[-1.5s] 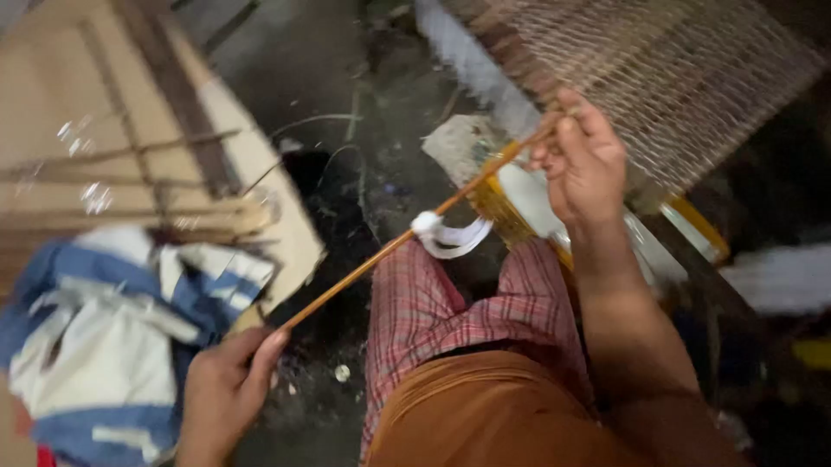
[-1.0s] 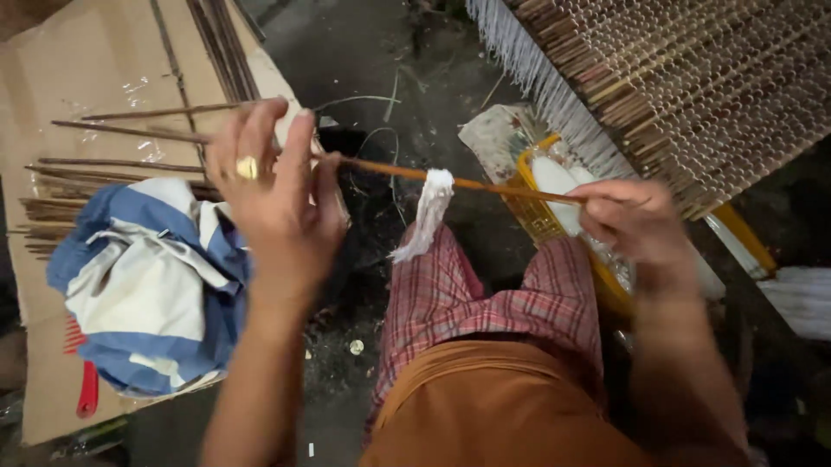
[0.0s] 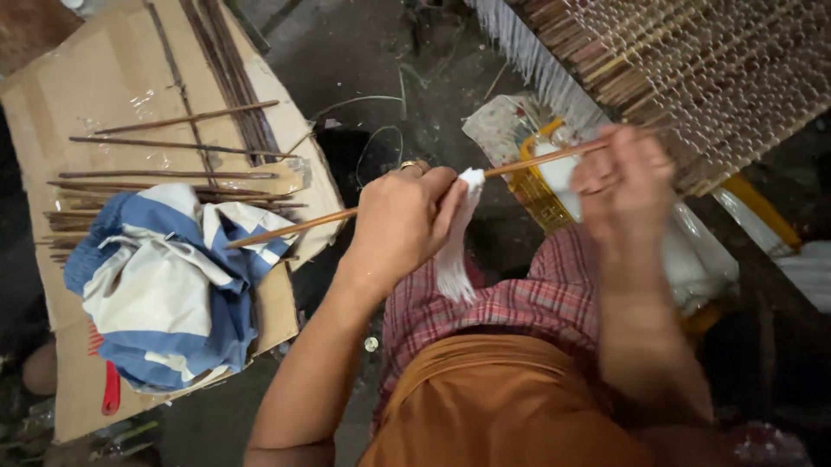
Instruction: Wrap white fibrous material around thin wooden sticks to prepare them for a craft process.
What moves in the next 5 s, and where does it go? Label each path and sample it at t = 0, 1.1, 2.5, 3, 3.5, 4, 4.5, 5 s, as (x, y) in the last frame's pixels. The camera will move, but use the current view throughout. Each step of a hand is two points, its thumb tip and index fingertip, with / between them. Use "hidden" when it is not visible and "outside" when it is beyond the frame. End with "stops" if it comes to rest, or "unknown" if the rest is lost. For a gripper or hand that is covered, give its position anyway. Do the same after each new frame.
thin light-brown wooden stick: (441, 185) (430, 194) (422, 204) (430, 202) stops
bundle of white string loops: (458, 227) (463, 198) (451, 204) (457, 203) (457, 204) (460, 203) (462, 205) (464, 213)
left hand: (462, 188)/(453, 189) (463, 186)/(431, 206) (469, 188)/(428, 215) (460, 193)/(436, 209) stops
right hand: (626, 130)/(607, 129) (496, 178)/(489, 175) (474, 197)/(473, 192) (522, 168)/(522, 176) (485, 192)/(484, 187) (501, 176)/(498, 184) (479, 202)/(476, 196) (494, 187)/(488, 195)

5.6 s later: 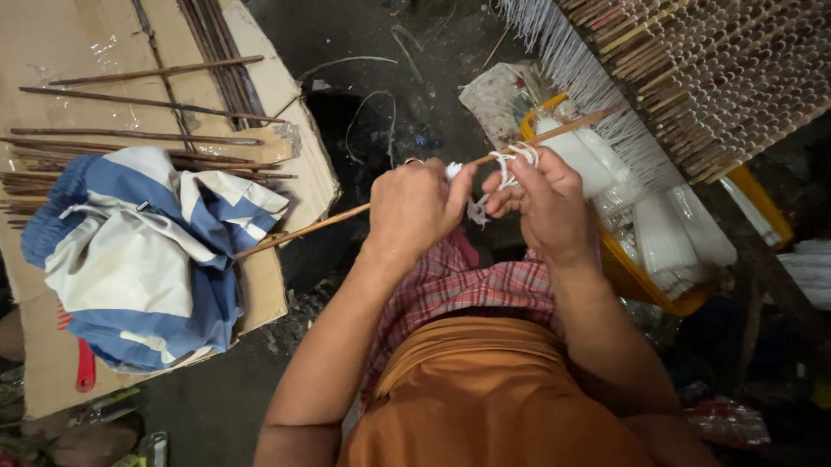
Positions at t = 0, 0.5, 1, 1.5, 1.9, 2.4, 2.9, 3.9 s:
thin light-brown wooden stick: (428, 182) (426, 184) (413, 189) (412, 190) (409, 187) (415, 188) (433, 190) (420, 139)
bundle of white string loops: (465, 185) (463, 190) (442, 180) (440, 182) (439, 183) (445, 184) (462, 197) (431, 191)
left hand: (474, 174)/(440, 191) (481, 170)/(436, 194) (461, 179)/(426, 186) (459, 177)/(422, 187) (456, 175)/(419, 185) (461, 175)/(424, 184) (474, 180)/(442, 192) (437, 132)/(438, 127)
right hand: (517, 156)/(508, 160) (519, 161)/(509, 165) (530, 157)/(522, 162) (538, 153)/(528, 157) (544, 153)/(536, 155) (531, 160)/(536, 162) (573, 178)/(566, 190) (549, 198)/(544, 213)

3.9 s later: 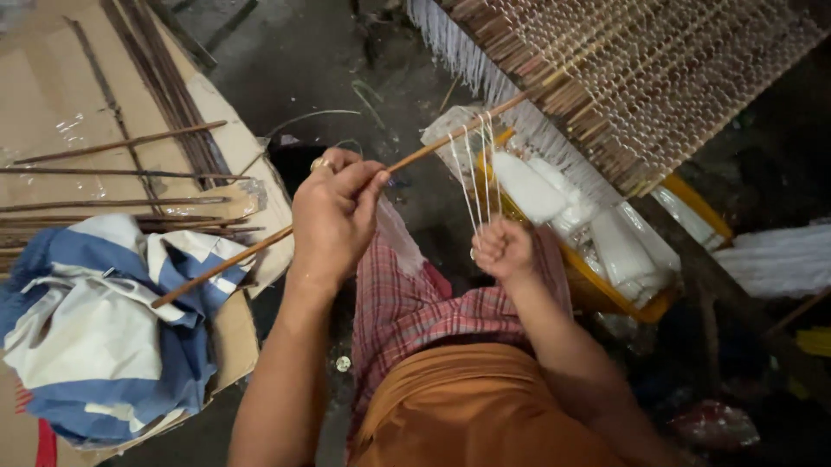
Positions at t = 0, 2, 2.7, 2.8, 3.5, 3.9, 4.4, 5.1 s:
thin light-brown wooden stick: (370, 182) (356, 206) (358, 215) (359, 214) (389, 201) (390, 200) (397, 205) (394, 206)
left hand: (385, 174)/(386, 170) (387, 189)/(385, 190) (393, 198)/(391, 197) (394, 197)/(392, 197) (390, 201)/(367, 229) (385, 206)/(372, 228) (400, 210)/(375, 232) (385, 207)/(379, 230)
right hand: (506, 221)/(504, 235) (485, 254)/(489, 252) (481, 177)/(489, 129) (482, 177)/(489, 143) (416, 193)/(416, 178) (419, 204)/(411, 198) (436, 192)/(428, 191) (414, 213)/(412, 206)

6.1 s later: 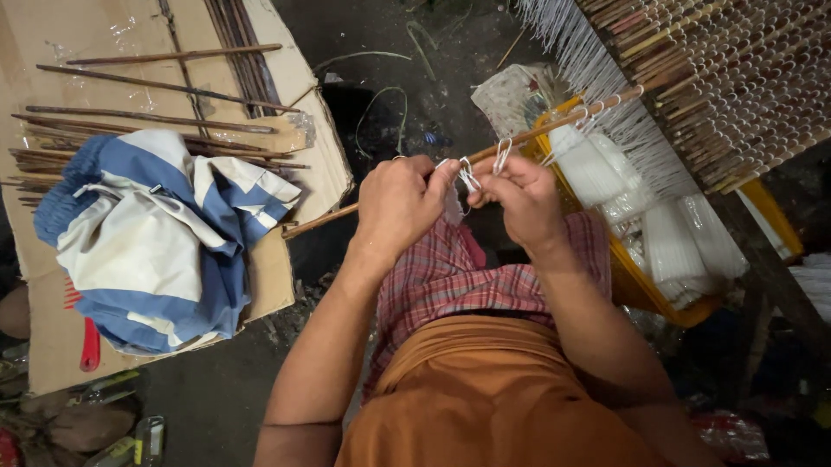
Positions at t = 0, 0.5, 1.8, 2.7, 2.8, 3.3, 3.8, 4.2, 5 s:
thin light-brown wooden stick: (461, 162) (459, 164) (463, 164) (476, 171) (478, 172) (468, 166) (453, 113) (446, 122) (462, 146)
bundle of white string loops: (456, 188) (454, 184) (443, 178) (458, 183) (460, 183) (446, 177) (433, 159) (433, 155) (429, 183)
left hand: (455, 168)/(436, 186) (466, 172)/(430, 189) (463, 172)/(427, 187) (487, 173)/(439, 195) (490, 174)/(442, 196) (477, 174)/(433, 184) (457, 122)/(412, 148) (440, 133)/(412, 149) (430, 165)/(392, 195)
right hand: (479, 174)/(478, 165) (488, 166)/(482, 168) (537, 151)/(528, 150) (547, 176)/(536, 180) (556, 178)/(546, 184) (580, 163)/(574, 172) (532, 196)/(529, 205) (492, 197)/(492, 199) (447, 157)/(450, 134)

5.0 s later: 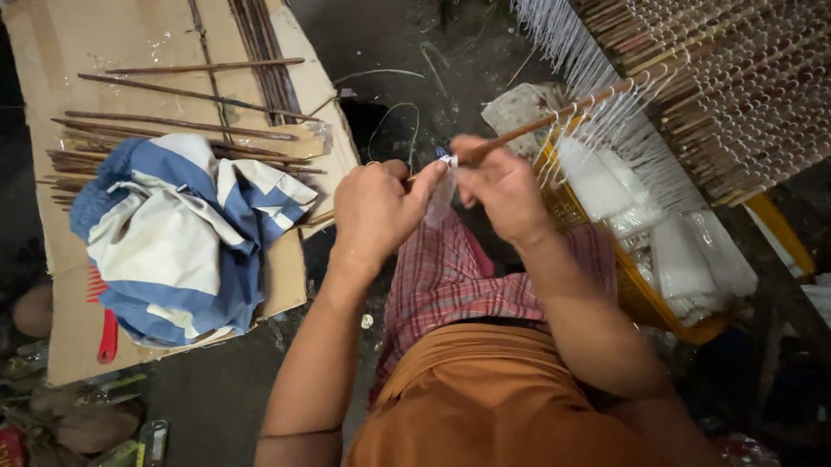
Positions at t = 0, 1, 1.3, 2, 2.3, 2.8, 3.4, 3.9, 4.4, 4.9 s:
thin light-brown wooden stick: (474, 152) (487, 147) (491, 145) stops
bundle of white string loops: (441, 187) (443, 187) (447, 186) (455, 189) (458, 193) (454, 192) (452, 195) (444, 181) (426, 182) (428, 183)
left hand: (442, 169)/(406, 198) (456, 166)/(413, 192) (455, 167)/(415, 191) (443, 163)/(421, 191) (447, 165)/(423, 192) (447, 166)/(422, 196) (460, 177)/(419, 200) (457, 176)/(417, 196) (443, 177)/(407, 195) (446, 180)/(411, 197)
right hand: (459, 163)/(462, 142) (496, 155)/(487, 152) (485, 159)/(485, 153) (475, 171)/(470, 166) (470, 174)/(469, 166) (463, 185)/(464, 182) (478, 173)/(473, 173) (493, 159)/(485, 166) (519, 151)/(508, 156) (524, 147)/(516, 153)

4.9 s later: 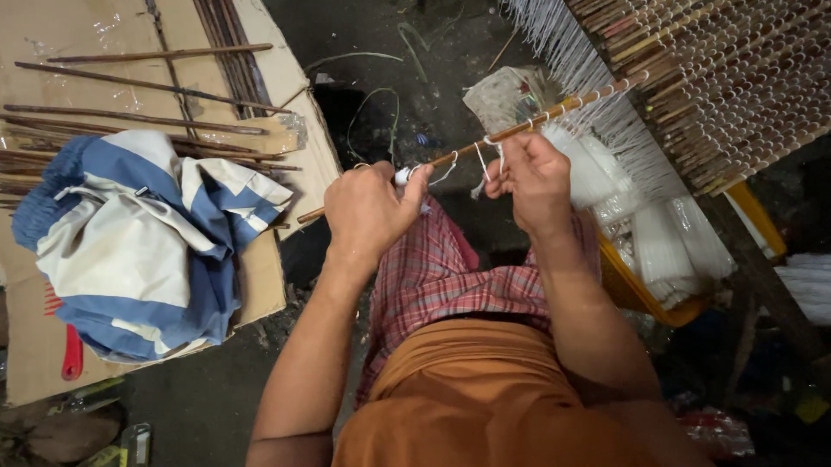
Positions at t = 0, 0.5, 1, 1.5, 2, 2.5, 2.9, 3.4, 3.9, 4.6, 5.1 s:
thin light-brown wooden stick: (478, 144) (474, 144) (474, 147) (463, 146) (483, 133) (484, 138) (474, 127) (484, 128) (517, 109) (505, 123) (505, 123)
bundle of white string loops: (409, 180) (407, 182) (410, 180) (408, 182) (413, 170) (418, 180) (408, 169) (420, 181) (415, 184) (425, 189) (420, 189)
left hand: (428, 177)/(392, 195) (425, 176)/(389, 196) (428, 177)/(391, 196) (424, 167)/(385, 189) (434, 161)/(396, 183) (436, 165)/(397, 183) (430, 160)/(389, 181) (417, 165)/(402, 141) (401, 172)/(382, 197) (414, 170)/(383, 195) (418, 172)/(384, 195)
right hand: (508, 140)/(500, 146) (518, 142)/(513, 150) (499, 150)/(492, 141) (485, 177)/(483, 176) (467, 211)/(475, 207) (503, 149)/(492, 146) (471, 198)/(465, 206) (446, 155)/(439, 156) (432, 162)/(436, 149) (459, 158)/(454, 156) (462, 156)/(462, 154)

